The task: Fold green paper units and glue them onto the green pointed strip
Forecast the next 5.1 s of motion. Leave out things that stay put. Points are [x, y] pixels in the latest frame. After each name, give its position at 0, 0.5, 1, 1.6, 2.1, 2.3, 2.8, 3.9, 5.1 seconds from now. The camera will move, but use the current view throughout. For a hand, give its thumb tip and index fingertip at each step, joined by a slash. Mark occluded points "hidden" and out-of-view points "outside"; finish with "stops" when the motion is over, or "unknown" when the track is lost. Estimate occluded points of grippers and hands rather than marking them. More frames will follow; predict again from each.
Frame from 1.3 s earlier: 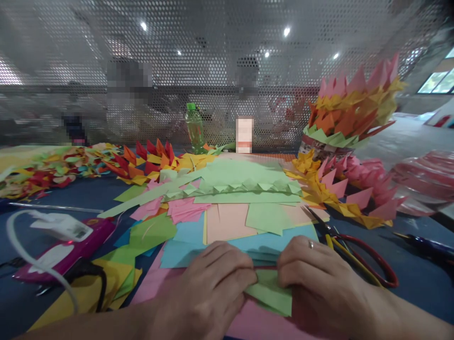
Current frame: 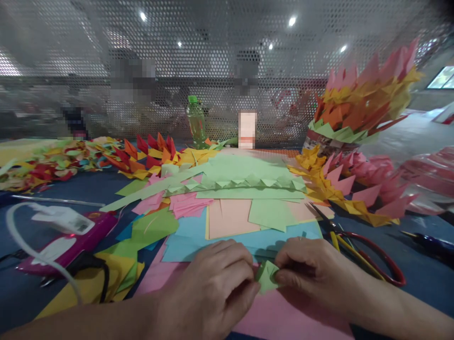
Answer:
folded green paper unit: [267, 277] [270, 293] [272, 289] [270, 284] [267, 280] [265, 279] [264, 281] [265, 281] [267, 263]
left hand: [254, 281]/[256, 290] [261, 294]/[262, 304] [263, 297]/[265, 313] [253, 287]/[254, 304] [253, 283]/[248, 299] [252, 281]/[246, 299] [247, 276]/[243, 294] [244, 277]/[243, 291] [251, 266]/[236, 286]
right hand: [277, 273]/[282, 279] [282, 296]/[293, 305] [285, 295]/[292, 313] [280, 298]/[301, 303] [278, 283]/[293, 293] [276, 278]/[290, 291] [276, 273]/[291, 288] [286, 280]/[275, 278] [268, 274]/[281, 286]

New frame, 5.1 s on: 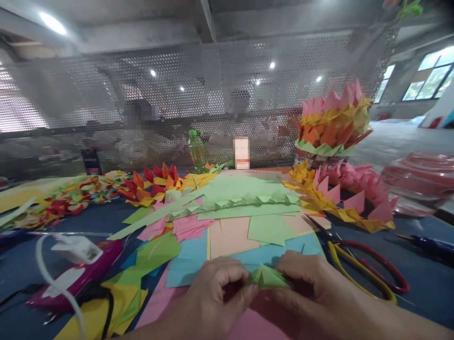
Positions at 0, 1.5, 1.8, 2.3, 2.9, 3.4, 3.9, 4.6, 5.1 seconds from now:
folded green paper unit: [267, 278] [273, 303] [270, 293] [270, 287] [269, 305] [268, 310] stops
left hand: [252, 283]/[239, 305] [264, 317]/[246, 333] [261, 305]/[245, 338] [261, 288]/[262, 296] [253, 303]/[259, 296] [249, 306]/[259, 304] [257, 301]/[262, 307] [252, 305]/[265, 319] [255, 309]/[262, 327]
right hand: [269, 289]/[285, 304] [278, 312]/[280, 329] [271, 296]/[271, 314] [268, 293]/[272, 310] [284, 299]/[273, 299] [288, 301]/[279, 304] [284, 298]/[278, 306] [279, 295]/[277, 317] [285, 312]/[285, 329]

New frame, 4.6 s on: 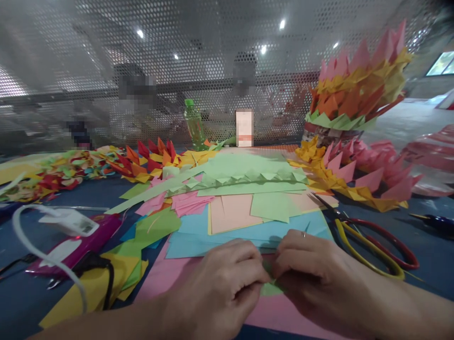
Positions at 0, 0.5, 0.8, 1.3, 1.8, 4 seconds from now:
folded green paper unit: [270, 281] [269, 283] [269, 280] [271, 271] [272, 280] [270, 276]
left hand: [254, 278]/[267, 291] [256, 281]/[264, 298] [257, 288]/[260, 306] [260, 306]/[261, 307] [259, 291]/[263, 292] [255, 298]/[261, 300]
right hand: [282, 269]/[280, 289] [286, 284]/[287, 300] [280, 285]/[290, 303] [288, 289]/[279, 297] [291, 289]/[293, 305] [293, 281]/[288, 292]

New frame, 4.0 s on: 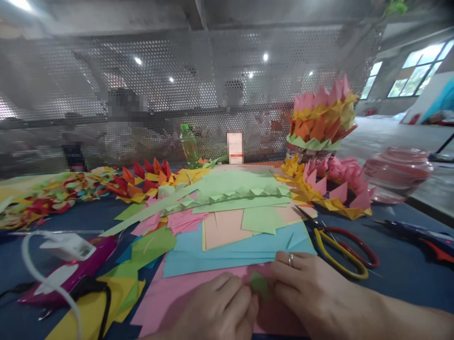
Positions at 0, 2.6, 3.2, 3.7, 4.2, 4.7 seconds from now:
green pointed paper strip: [228, 196] [211, 207] [215, 210] [225, 209] stops
blue hot glue gun: [423, 237] outside [452, 213] [432, 246] [450, 257] outside
left hand: [246, 306]/[253, 310] [292, 206]/[289, 200] [306, 215]/[296, 212] [319, 221]/[303, 219] [320, 221]/[318, 223] [318, 221]/[313, 225]
right hand: [280, 288]/[277, 300] [451, 238]/[427, 231] [411, 224]/[401, 246] [388, 253]/[367, 244] [404, 254]/[402, 260] [405, 259]/[406, 260]

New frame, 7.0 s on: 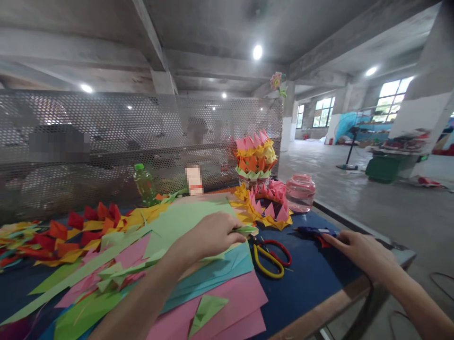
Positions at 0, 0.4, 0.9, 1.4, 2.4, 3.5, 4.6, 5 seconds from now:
folded green paper unit: [207, 310] [207, 310] [202, 316] [252, 213] [250, 219] [246, 221] [247, 223] [255, 229]
left hand: [244, 239]/[232, 247] [246, 243]/[233, 244] [245, 240]/[234, 243] [241, 237]/[236, 240] [240, 235]/[233, 242] [243, 231]/[235, 242] [241, 226]/[235, 244] [243, 232]/[234, 249]
right hand: [321, 233]/[341, 250] [272, 284]/[272, 288] [215, 316]/[210, 309] [257, 212]/[251, 217] [257, 219]/[252, 219] [253, 220]/[251, 224] [253, 222]/[251, 229] [246, 232]/[247, 229]

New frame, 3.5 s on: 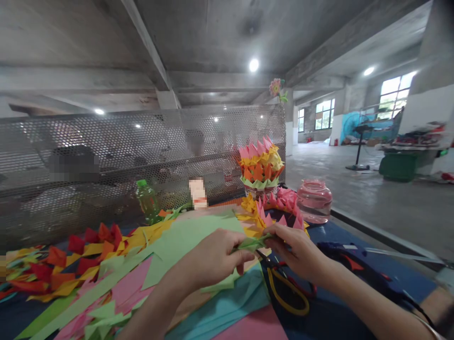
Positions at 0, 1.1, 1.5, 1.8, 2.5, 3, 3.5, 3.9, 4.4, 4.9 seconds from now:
folded green paper unit: [258, 242] [260, 243] [269, 251] [271, 252] [266, 249] [258, 246] [264, 241] [265, 241] [263, 236] [262, 235]
green pointed paper strip: [152, 297] [151, 300] [154, 303] [154, 306] [161, 283] [164, 275] [162, 280] [165, 280] [173, 272] [187, 259]
left hand: [255, 255]/[247, 269] [253, 247]/[247, 271] [256, 255]/[246, 277] [258, 256]/[249, 277] [246, 253]/[240, 259] [244, 247]/[239, 253] [244, 245]/[245, 254] [247, 243]/[246, 251] [246, 234]/[245, 225] [230, 292]/[229, 273]
right hand: [267, 239]/[264, 243] [266, 241]/[265, 249] [259, 256]/[259, 250] [261, 254]/[262, 257] [257, 266]/[253, 230] [263, 239]/[255, 235] [259, 246]/[262, 258] [261, 246]/[266, 256] [261, 238]/[268, 247] [260, 239]/[261, 236]

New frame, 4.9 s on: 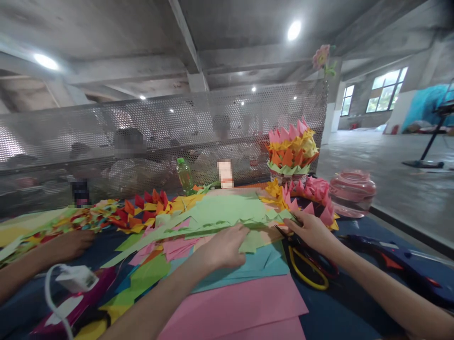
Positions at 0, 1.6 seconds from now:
folded green paper unit: [285, 216] [268, 229]
small green paper sheet: [248, 243] [227, 289]
left hand: [251, 255]/[251, 242] [225, 304]/[231, 319]
right hand: [282, 220]/[284, 218] [248, 271]/[259, 291]

